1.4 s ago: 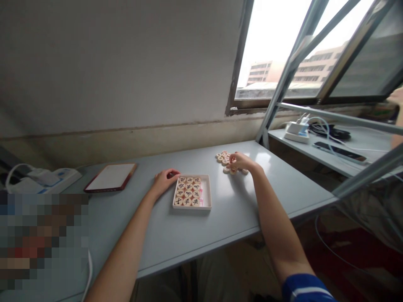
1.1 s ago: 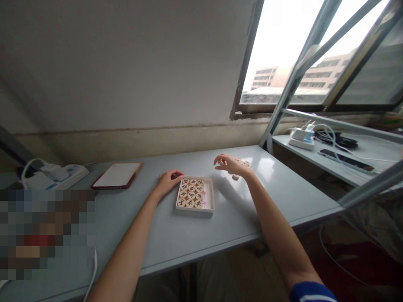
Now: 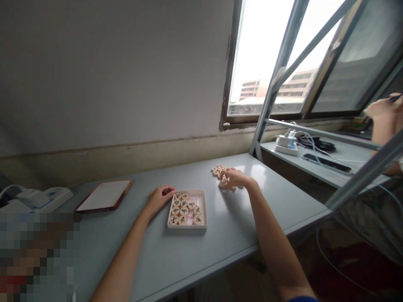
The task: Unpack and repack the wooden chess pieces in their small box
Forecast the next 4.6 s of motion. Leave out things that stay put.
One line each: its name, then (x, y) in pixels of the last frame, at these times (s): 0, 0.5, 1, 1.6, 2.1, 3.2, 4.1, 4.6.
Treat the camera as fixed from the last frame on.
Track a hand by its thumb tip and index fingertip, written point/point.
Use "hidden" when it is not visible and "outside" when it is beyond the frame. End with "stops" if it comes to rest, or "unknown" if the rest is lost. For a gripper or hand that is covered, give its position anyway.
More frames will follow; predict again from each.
round wooden chess piece: hidden hidden hidden (198, 206) (210, 180) hidden hidden hidden
round wooden chess piece: (197, 220) (197, 220) (197, 220) (197, 220) (197, 220) (197, 220) (197, 220) (192, 208)
right hand: (224, 189)/(221, 181) (225, 187)/(223, 185) (192, 202)/(188, 197) (203, 218)/(197, 209) (209, 180)/(210, 179) (193, 214)/(189, 206) (199, 209)/(194, 203) (196, 214)/(191, 209)

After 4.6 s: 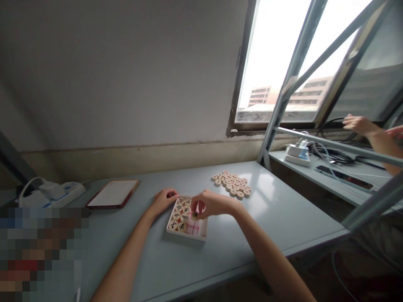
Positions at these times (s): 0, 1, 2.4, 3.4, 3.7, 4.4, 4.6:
small white square box: (188, 220) (190, 220) (190, 225) (185, 228) (175, 236) (174, 237) (178, 230)
round wooden chess piece: hidden hidden hidden (161, 243) (161, 243) (153, 238) (175, 209)
right hand: (199, 219)/(194, 214) (200, 194)/(198, 185) (188, 219)/(184, 210) (210, 217)/(198, 209) (185, 231)/(177, 223) (174, 237)/(170, 226) (186, 210)/(184, 203)

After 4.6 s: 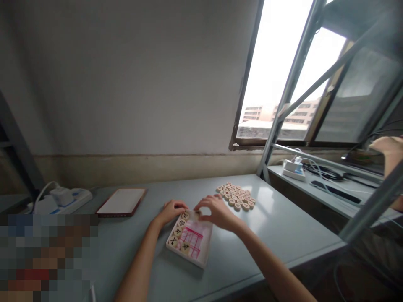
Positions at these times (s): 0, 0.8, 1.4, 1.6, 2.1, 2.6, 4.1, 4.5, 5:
small white square box: (190, 239) (188, 242) (189, 241) (190, 236) (186, 240) (186, 240) (182, 245) (183, 240) (186, 237)
round wooden chess piece: (184, 247) (184, 247) (199, 215) (216, 195) hidden hidden hidden hidden hidden
round wooden chess piece: hidden hidden (180, 223) (180, 223) (180, 223) (180, 223) (177, 227) (187, 222) (225, 203)
right hand: (198, 218)/(195, 211) (189, 238)/(183, 233) (200, 217)/(195, 215) (220, 199)/(215, 198) (183, 229)/(178, 220) (190, 219)/(182, 217) (177, 233)/(174, 227) (189, 227)/(185, 224) (226, 204)/(221, 200)

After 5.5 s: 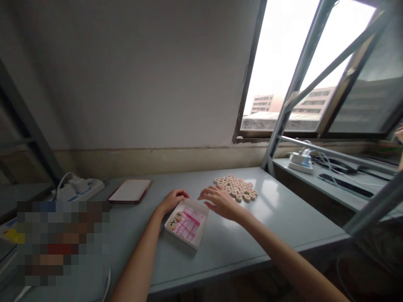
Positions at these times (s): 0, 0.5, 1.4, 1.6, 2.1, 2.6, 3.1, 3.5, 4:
small white square box: (187, 223) (185, 230) (188, 224) (188, 225) (185, 231) (187, 225) (186, 223) (186, 215) (187, 211)
folded pink-lined chessboard sheet: (188, 224) (188, 224) (188, 224) (188, 224) (188, 224) (188, 224) (188, 224) (187, 213) (187, 206)
round wooden chess piece: (178, 217) (179, 214) (229, 199) hidden hidden hidden hidden hidden hidden
round wooden chess piece: (173, 225) (173, 225) (173, 225) (173, 225) (175, 221) (228, 207) (234, 204) hidden hidden
left hand: (185, 202)/(189, 201) (184, 201)/(188, 201) (185, 201)/(189, 201) (184, 201)/(189, 201) (185, 200)/(189, 201) (185, 202)/(189, 201) (185, 201)/(188, 201) (178, 196)/(181, 194) (174, 193)/(177, 191)
right hand: (207, 205)/(199, 203) (183, 217)/(177, 218) (236, 202)/(228, 201) (214, 212)/(205, 214) (176, 219)/(176, 215) (228, 207)/(227, 207) (237, 204)/(231, 203) (195, 208)/(188, 197) (194, 200)/(194, 200)

